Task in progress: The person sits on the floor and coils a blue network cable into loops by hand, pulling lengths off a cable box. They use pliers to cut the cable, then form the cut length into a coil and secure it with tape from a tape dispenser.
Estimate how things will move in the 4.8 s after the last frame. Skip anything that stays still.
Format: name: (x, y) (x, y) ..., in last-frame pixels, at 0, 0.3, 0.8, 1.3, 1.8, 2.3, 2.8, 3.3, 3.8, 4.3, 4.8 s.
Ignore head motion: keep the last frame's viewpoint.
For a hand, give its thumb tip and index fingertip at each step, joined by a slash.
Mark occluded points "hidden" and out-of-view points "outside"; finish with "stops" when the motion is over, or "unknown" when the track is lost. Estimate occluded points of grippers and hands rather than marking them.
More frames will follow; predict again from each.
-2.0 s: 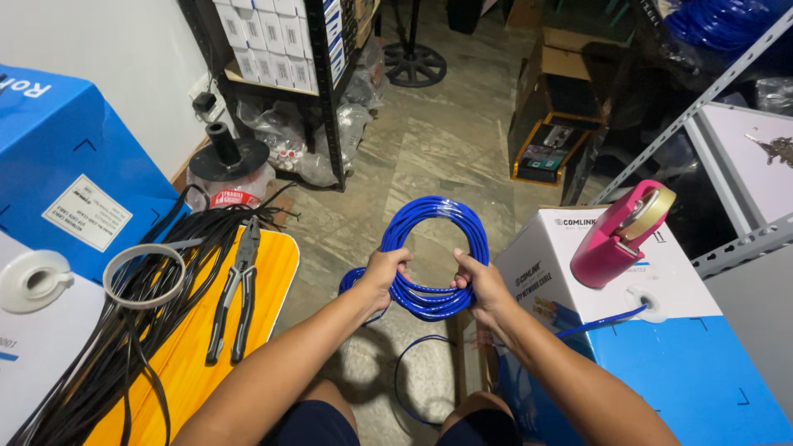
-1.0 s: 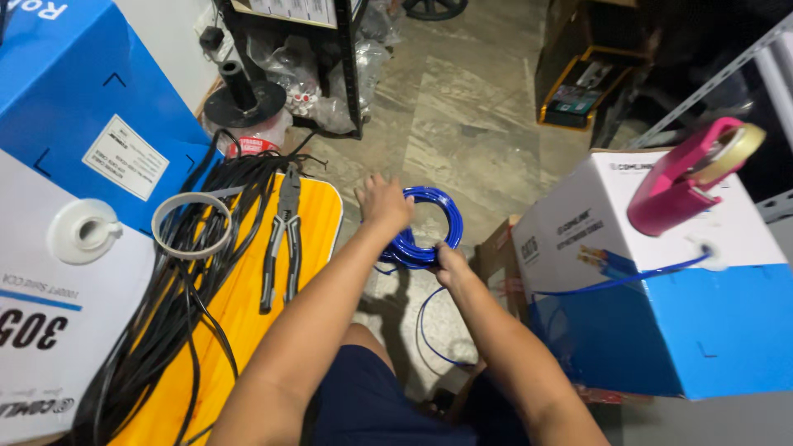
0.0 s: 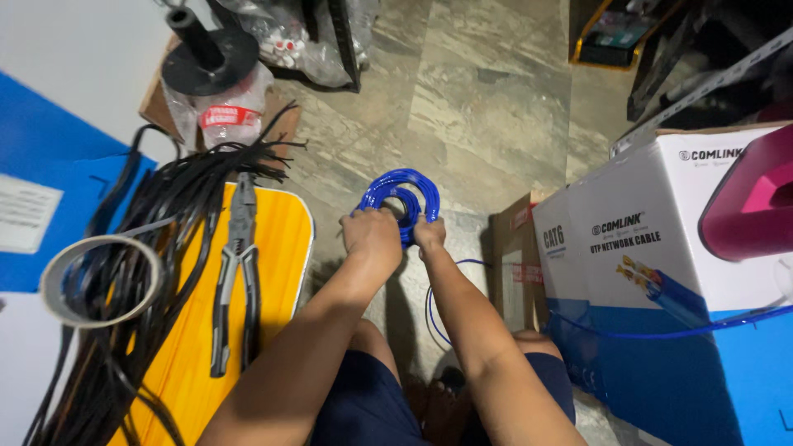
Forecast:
bundled blue cable coil: (401, 206) (398, 209) (391, 227) stops
long blue network cable strand: (430, 295) (430, 295) (430, 295) (430, 295) (473, 288) (467, 220) (453, 225) (504, 231) (434, 203) (516, 235) (477, 208)
left hand: (387, 235)/(378, 214) (385, 233)/(379, 223) (382, 244)/(379, 235) (397, 235)/(398, 227) (423, 292)/(434, 240) (415, 183)/(468, 198) (483, 239)/(503, 249) (479, 242)/(473, 190) (458, 205)/(458, 196) (504, 309)/(534, 311) (477, 207)/(473, 211)
right hand: (422, 211)/(428, 217) (413, 209)/(415, 219) (387, 306)/(382, 311) (451, 264)/(457, 245) (473, 269)/(479, 264) (501, 296)/(500, 279) (504, 239)/(505, 203) (539, 238)/(515, 249) (480, 261)/(505, 197) (547, 189)/(524, 184) (492, 287)/(461, 287)

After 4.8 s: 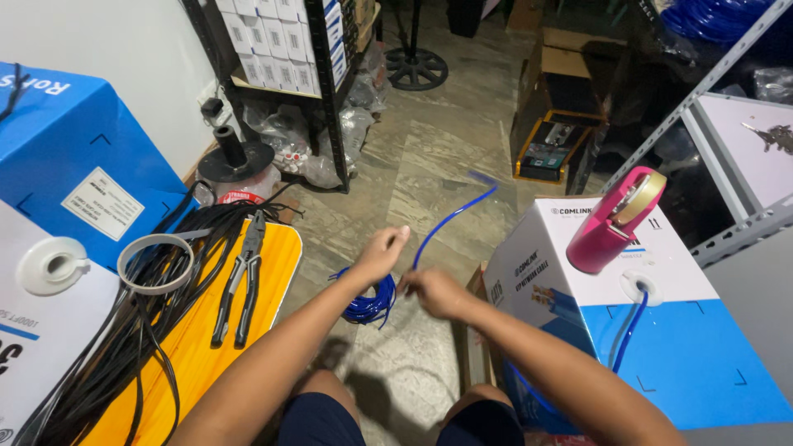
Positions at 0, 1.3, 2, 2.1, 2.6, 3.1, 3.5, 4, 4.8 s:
long blue network cable strand: (421, 250) (396, 148) (434, 233) stops
left hand: (408, 228)/(409, 236) (378, 221)/(370, 198) (418, 246)/(427, 228) (420, 248)/(428, 229) (416, 243)/(424, 227) (412, 237)/(418, 225) (412, 241)/(420, 227) stops
right hand: (424, 292)/(401, 291) (482, 206)/(479, 200) (446, 231)/(437, 220) (448, 232)/(439, 222) (450, 230)/(443, 222) (446, 233)/(440, 224) (444, 235)/(442, 229) (445, 236)/(444, 229) (449, 232)/(444, 233)

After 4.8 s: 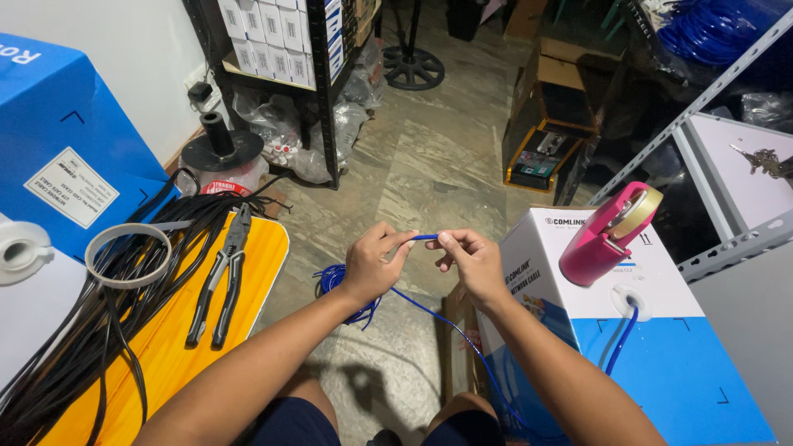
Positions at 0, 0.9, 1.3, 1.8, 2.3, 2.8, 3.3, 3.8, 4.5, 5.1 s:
long blue network cable strand: (424, 237) (424, 239) (424, 240) (425, 236) (393, 204) (386, 154) (351, 223) (359, 206) (406, 217) (417, 224)
left hand: (410, 246)/(414, 232) (408, 246)/(416, 232) (409, 249)/(417, 234) (412, 246)/(417, 232) (382, 206)/(393, 218) (333, 180)/(349, 187) (301, 174)/(314, 180) (377, 209)/(379, 215) (385, 227)/(394, 231) (370, 209)/(373, 212)
right hand: (444, 236)/(438, 237) (444, 234)/(435, 238) (436, 241)/(436, 240) (445, 231)/(439, 237) (389, 321)/(387, 312) (441, 227)/(502, 195) (430, 276)/(434, 276) (401, 286)/(403, 285) (414, 212)/(412, 219) (431, 175)/(429, 186)

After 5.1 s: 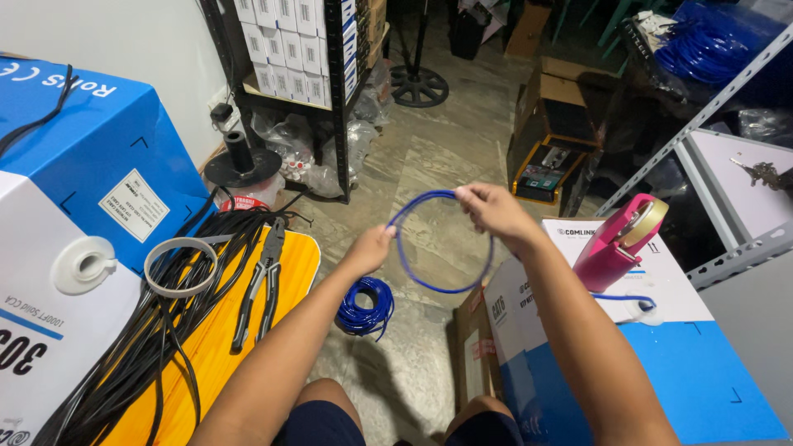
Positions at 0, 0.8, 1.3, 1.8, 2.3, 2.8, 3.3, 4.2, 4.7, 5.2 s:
long blue network cable strand: (442, 238) (424, 238) (418, 261) (422, 253) (416, 257) (415, 255) (406, 228) (396, 221) (395, 239) (398, 237)
left hand: (398, 225)/(399, 227) (388, 210)/(400, 215) (399, 219)/(400, 220) (389, 213)/(400, 219) (391, 209)/(400, 226) (380, 207)/(378, 227) (357, 196)/(362, 218) (353, 197)/(359, 218) (365, 206)/(344, 201) (361, 201)/(377, 203)
right hand: (458, 194)/(454, 203) (441, 187)/(443, 193) (412, 224)/(412, 214) (421, 212)/(422, 203) (408, 212)/(411, 206) (430, 214)/(443, 212) (580, 277)/(583, 270) (450, 219)/(480, 183) (409, 222)/(415, 227) (389, 286)/(383, 273)

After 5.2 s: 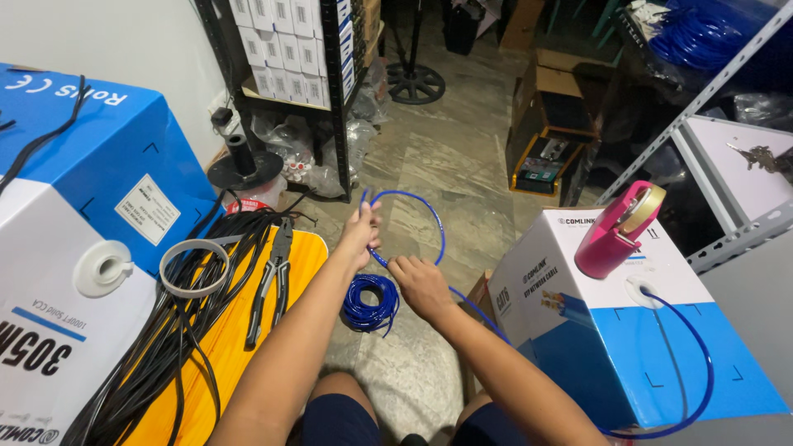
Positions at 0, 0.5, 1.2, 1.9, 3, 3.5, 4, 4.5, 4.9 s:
long blue network cable strand: (404, 230) (401, 223) (409, 219) (411, 227) (403, 220) (369, 214) (344, 213) (386, 215) (376, 214)
left hand: (366, 197)/(383, 198) (359, 191)/(375, 209) (363, 190)/(364, 217) (366, 195)/(377, 212) (368, 197)/(377, 219) (361, 195)/(371, 211) (299, 195)/(319, 211) (347, 197)/(356, 222) (355, 200)/(366, 221)
right hand: (397, 278)/(392, 266) (403, 277)/(394, 264) (411, 275)/(412, 262) (426, 285)/(398, 261) (472, 230)/(469, 232) (380, 248)/(379, 227) (516, 359)/(515, 352) (511, 275)/(507, 283) (388, 226)/(394, 224)

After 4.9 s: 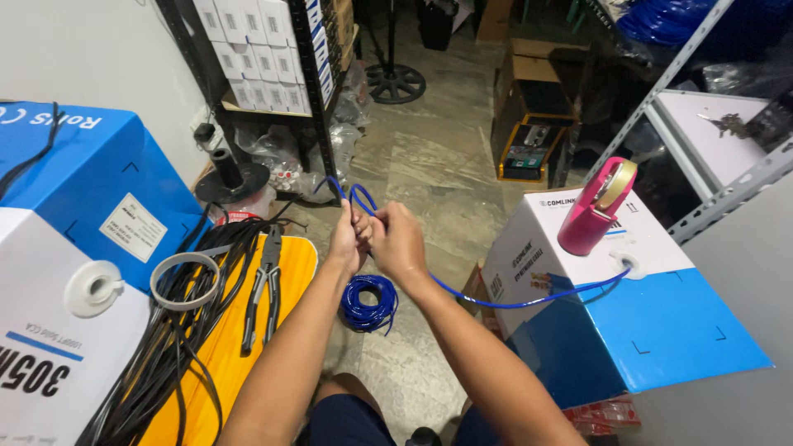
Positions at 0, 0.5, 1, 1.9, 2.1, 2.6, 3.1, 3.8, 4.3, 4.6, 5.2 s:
long blue network cable strand: (363, 211) (385, 218) (386, 210) (393, 207) (399, 209) (375, 206) (363, 212) (382, 225) (390, 238) (416, 254) (379, 233)
left hand: (342, 199)/(354, 219) (345, 193)/(351, 217) (346, 195)/(357, 218) (345, 195)/(361, 209) (352, 194)/(358, 215) (328, 191)/(339, 208) (321, 193)/(334, 206) (339, 202)/(352, 211) (354, 211)/(379, 224) (400, 232)/(399, 231) (359, 196)/(363, 219)
right hand: (375, 221)/(381, 219) (364, 247)/(365, 247) (372, 247)/(375, 248) (427, 212)/(418, 212) (435, 212)/(419, 217) (424, 229)/(418, 251) (536, 269)/(545, 284) (474, 185)/(485, 134) (400, 225)/(406, 227) (409, 220)/(409, 224) (426, 269)/(429, 217)

